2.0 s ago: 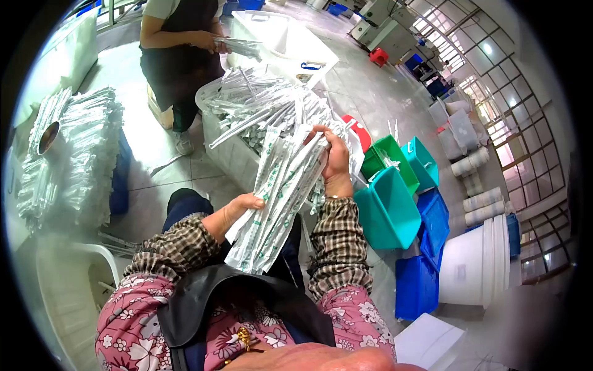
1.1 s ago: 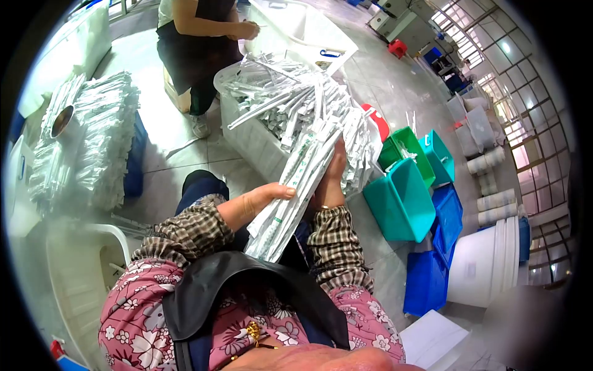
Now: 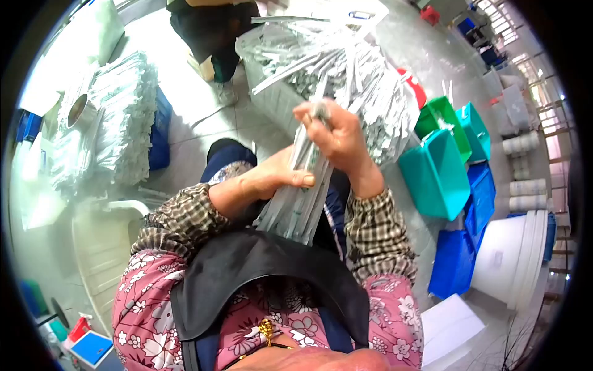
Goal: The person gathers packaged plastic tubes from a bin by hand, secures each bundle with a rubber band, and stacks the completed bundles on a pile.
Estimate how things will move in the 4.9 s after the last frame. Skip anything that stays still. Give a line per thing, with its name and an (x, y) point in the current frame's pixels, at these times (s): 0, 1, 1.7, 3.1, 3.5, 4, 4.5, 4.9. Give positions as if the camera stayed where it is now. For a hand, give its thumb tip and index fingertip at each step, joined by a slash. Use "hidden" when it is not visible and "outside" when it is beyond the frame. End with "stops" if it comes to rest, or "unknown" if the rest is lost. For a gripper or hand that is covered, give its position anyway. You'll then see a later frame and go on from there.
bundle of white packaged tubes: (302, 176) (203, 123) (234, 112) (318, 149) (316, 156) (301, 162) (305, 152) (280, 176)
left hand: (315, 181)/(326, 152) (190, 100)/(202, 79) (233, 97)/(246, 69) (332, 161)/(343, 137) (325, 175)/(341, 147) (297, 195)/(325, 169) (314, 177)/(337, 150) (311, 177)/(325, 168)
right hand: (310, 121)/(301, 111) (315, 220)/(318, 217) (318, 202)/(320, 198) (342, 138)/(340, 132) (348, 123)/(356, 120) (335, 188)/(327, 178) (328, 172)/(341, 93) (318, 176)/(307, 156)

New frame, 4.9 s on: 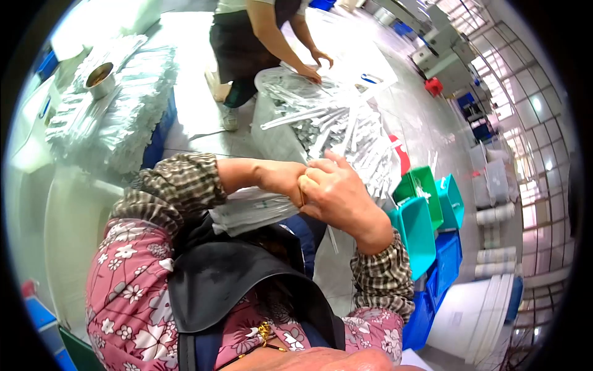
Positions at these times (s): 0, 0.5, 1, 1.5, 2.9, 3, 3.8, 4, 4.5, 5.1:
bundle of white packaged tubes: (276, 200) (282, 213) (276, 209) (256, 183) hidden hidden hidden hidden hidden hidden
yellow rubber band: (301, 193) (288, 186) (275, 179) (262, 173) hidden hidden hidden hidden hidden hidden
left hand: (302, 207)/(314, 202) (322, 190)/(326, 187) (290, 203)/(294, 205) (255, 226)/(260, 181) (112, 89)/(109, 78) (165, 101)/(168, 89) (315, 190)/(311, 184) (301, 207)/(298, 199) (291, 215)/(292, 214) (300, 177)/(301, 180)
right hand: (308, 207)/(304, 188) (302, 196)/(304, 176) (291, 160)/(292, 168) (273, 109)/(278, 117) (312, 115)/(309, 120) (323, 105)/(320, 108) (337, 119)/(335, 122) (352, 122)/(346, 125) (364, 122)/(359, 122) (339, 150)/(365, 156)

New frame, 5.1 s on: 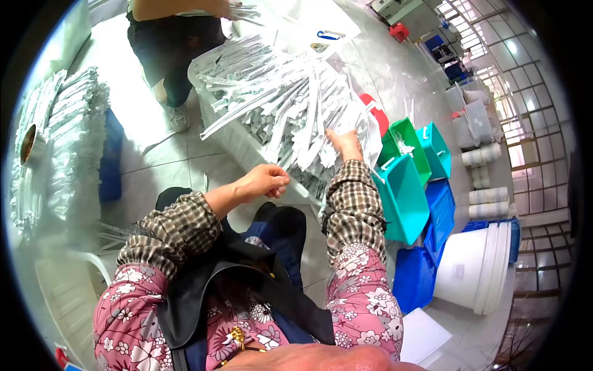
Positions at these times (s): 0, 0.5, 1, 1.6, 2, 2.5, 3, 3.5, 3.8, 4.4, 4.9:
bundle of white packaged tubes: (345, 130) (357, 157) (368, 170) (316, 157) (264, 161) (289, 186) (266, 196) (254, 211) (263, 201) (252, 208) (230, 230)
left hand: (286, 181)/(288, 181) (285, 190)/(285, 193) (274, 201)/(301, 204) (282, 147)/(277, 121) (270, 142)/(284, 140) (269, 206)/(316, 196) (247, 212)/(283, 214) (253, 201)/(286, 200) (274, 209)/(288, 194) (259, 208)/(277, 194) (237, 222)/(258, 202)
right hand: (326, 131)/(356, 131) (350, 156)/(359, 153) (379, 166)/(375, 161) (312, 188)/(323, 160) (252, 187)/(285, 147) (373, 121)/(344, 106) (317, 140)/(312, 129) (284, 165)/(263, 148) (285, 140)/(284, 111) (251, 160)/(250, 133) (217, 159)/(215, 151)

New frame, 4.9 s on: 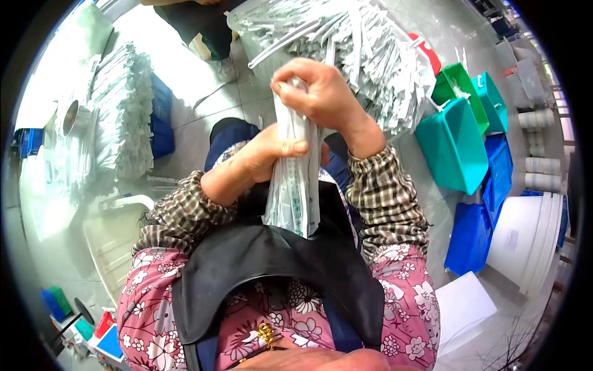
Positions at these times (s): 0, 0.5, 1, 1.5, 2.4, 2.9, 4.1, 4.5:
bundle of white packaged tubes: (296, 160) (183, 125) (199, 114) (218, 110) (314, 100) (300, 120) (280, 141) (261, 143)
left hand: (306, 147)/(325, 134) (155, 97)/(173, 75) (188, 93)/(200, 72) (211, 93)/(224, 74) (342, 112)/(339, 83) (302, 157)/(327, 126) (296, 156)/(309, 137) (298, 118)/(306, 113)
right hand: (282, 87)/(278, 81) (334, 165)/(333, 156) (308, 204)/(312, 197) (306, 196)/(308, 190) (335, 96)/(334, 81) (355, 93)/(350, 87) (314, 148)/(302, 95) (289, 135)/(268, 110)

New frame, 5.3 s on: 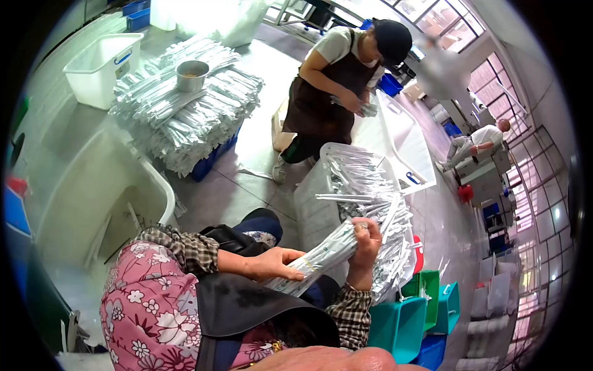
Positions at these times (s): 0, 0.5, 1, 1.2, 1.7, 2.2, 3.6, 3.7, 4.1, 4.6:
bundle of white packaged tubes: (320, 260) (302, 235) (182, 115) (178, 114) hidden hidden hidden hidden hidden hidden
bundle of white packaged tubes: hidden hidden hidden hidden hidden hidden (384, 236) (384, 234) (390, 246) (403, 260)
yellow rubber band: (316, 262) (305, 234) hidden hidden hidden hidden hidden hidden hidden hidden
left hand: (304, 278)/(313, 261) (291, 266)/(307, 229) (183, 125)/(190, 105) (177, 123)/(177, 108) (305, 215)/(314, 203) (288, 239)/(289, 231) (305, 239)/(305, 237) (304, 237)/(304, 235) (305, 234)/(304, 232) (309, 217)/(310, 215)
right hand: (359, 227)/(356, 223) (355, 193)/(353, 188) (373, 242)/(370, 239) (382, 265)/(379, 262) (395, 300)/(397, 299) (399, 280)/(405, 287) (384, 227)/(408, 229) (384, 226)/(408, 228) (394, 234)/(407, 239) (413, 248)/(415, 243)

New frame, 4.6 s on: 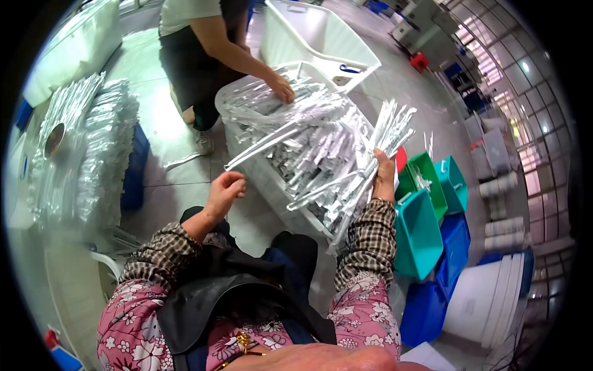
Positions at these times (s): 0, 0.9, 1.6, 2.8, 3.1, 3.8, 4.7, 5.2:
bundle of white packaged tubes: (372, 167) (344, 169) (319, 144) (261, 80) (256, 148) (226, 150) (263, 180) (278, 201)
single white packaged tube: hidden hidden hidden (379, 159) (308, 207) (338, 178) hidden hidden
left hand: (243, 182)/(245, 177) (342, 150)/(332, 151) (327, 126)/(325, 120) (249, 54)/(261, 51) (253, 131)/(262, 129) (218, 138)/(233, 135) (264, 189)/(277, 182) (272, 205)/(297, 206)
right hand: (377, 150)/(378, 142) (341, 151)/(350, 141) (329, 156)/(344, 140) (375, 166)/(366, 162) (284, 223)/(284, 200) (324, 219)/(318, 212) (273, 221)/(267, 214) (318, 126)/(301, 117)

